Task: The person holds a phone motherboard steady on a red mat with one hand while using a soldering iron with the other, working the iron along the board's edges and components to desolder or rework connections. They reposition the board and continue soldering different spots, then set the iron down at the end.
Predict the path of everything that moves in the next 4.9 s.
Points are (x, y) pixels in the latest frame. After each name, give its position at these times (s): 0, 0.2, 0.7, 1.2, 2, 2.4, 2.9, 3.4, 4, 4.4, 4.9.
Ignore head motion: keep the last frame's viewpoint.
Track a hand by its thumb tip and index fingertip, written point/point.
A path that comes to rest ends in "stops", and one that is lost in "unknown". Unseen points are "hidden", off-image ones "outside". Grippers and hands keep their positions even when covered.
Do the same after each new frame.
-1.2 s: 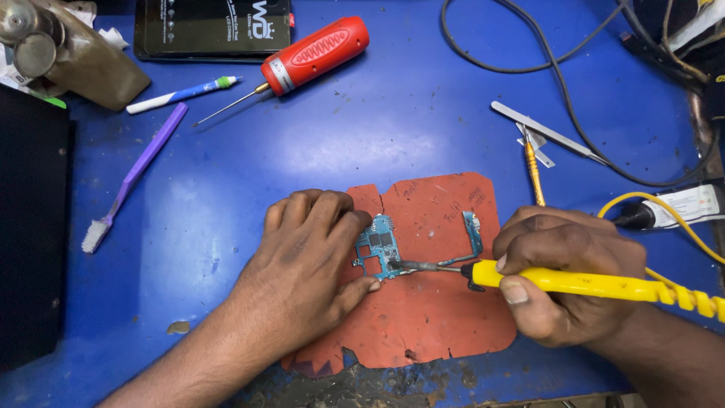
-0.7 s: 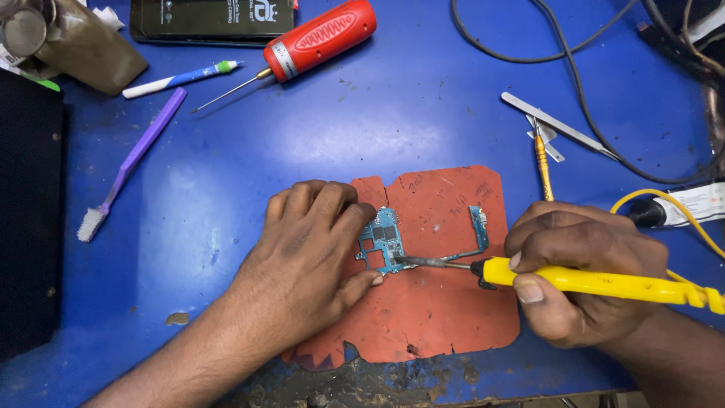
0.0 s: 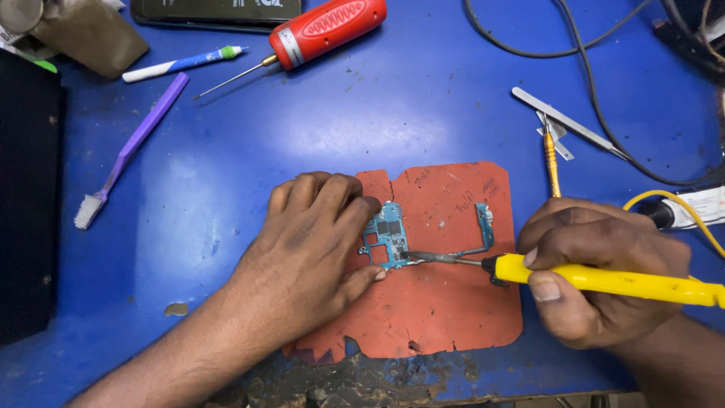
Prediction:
yellow soldering iron: (573, 278) (538, 284) (490, 315) (489, 317) outside (560, 364) (590, 362) (711, 391) (642, 350) (592, 319) (667, 333)
left hand: (375, 282)/(370, 207) (352, 285)/(348, 216) (322, 307)/(313, 238) (322, 307)/(312, 238) (355, 354)/(348, 266) (343, 328)/(336, 252) (351, 331)/(344, 251) (386, 347)/(382, 255) (373, 331)/(369, 246) (360, 321)/(354, 240) (380, 331)/(376, 246)
right hand: (535, 264)/(546, 247) (505, 271)/(517, 253) (469, 296)/(481, 278) (466, 303)/(479, 285) (572, 385)/(580, 362) (516, 342)/(527, 321) (538, 338)/(549, 318) (626, 360)/(637, 339) (579, 329)/(594, 307) (548, 300)/(562, 280) (607, 310)/(621, 291)

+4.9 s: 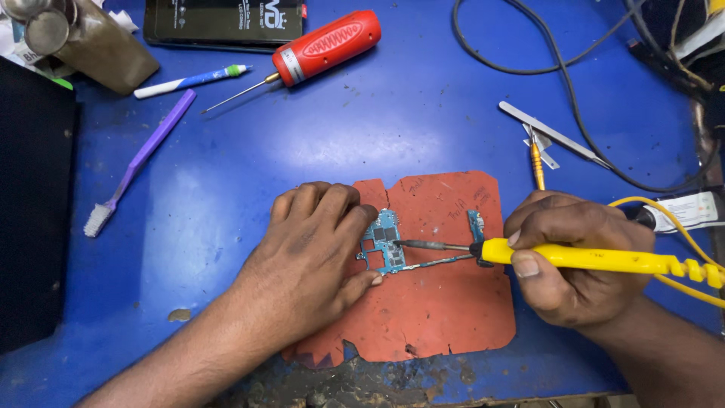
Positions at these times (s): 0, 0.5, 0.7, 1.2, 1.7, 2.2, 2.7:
yellow soldering iron: (560, 256) (582, 254) (552, 258) (544, 244) (538, 232) (553, 218) outside
left hand: (370, 285)/(366, 216) (384, 286)/(382, 214) (370, 285)/(369, 217) (367, 281)/(364, 215) (365, 277)/(362, 211) (360, 278)/(357, 214) outside
right hand: (523, 244)/(533, 232) (540, 244)/(546, 231) (515, 247)/(524, 234) (514, 232)/(524, 222) (509, 219)/(521, 212) (546, 211)/(554, 202) outside

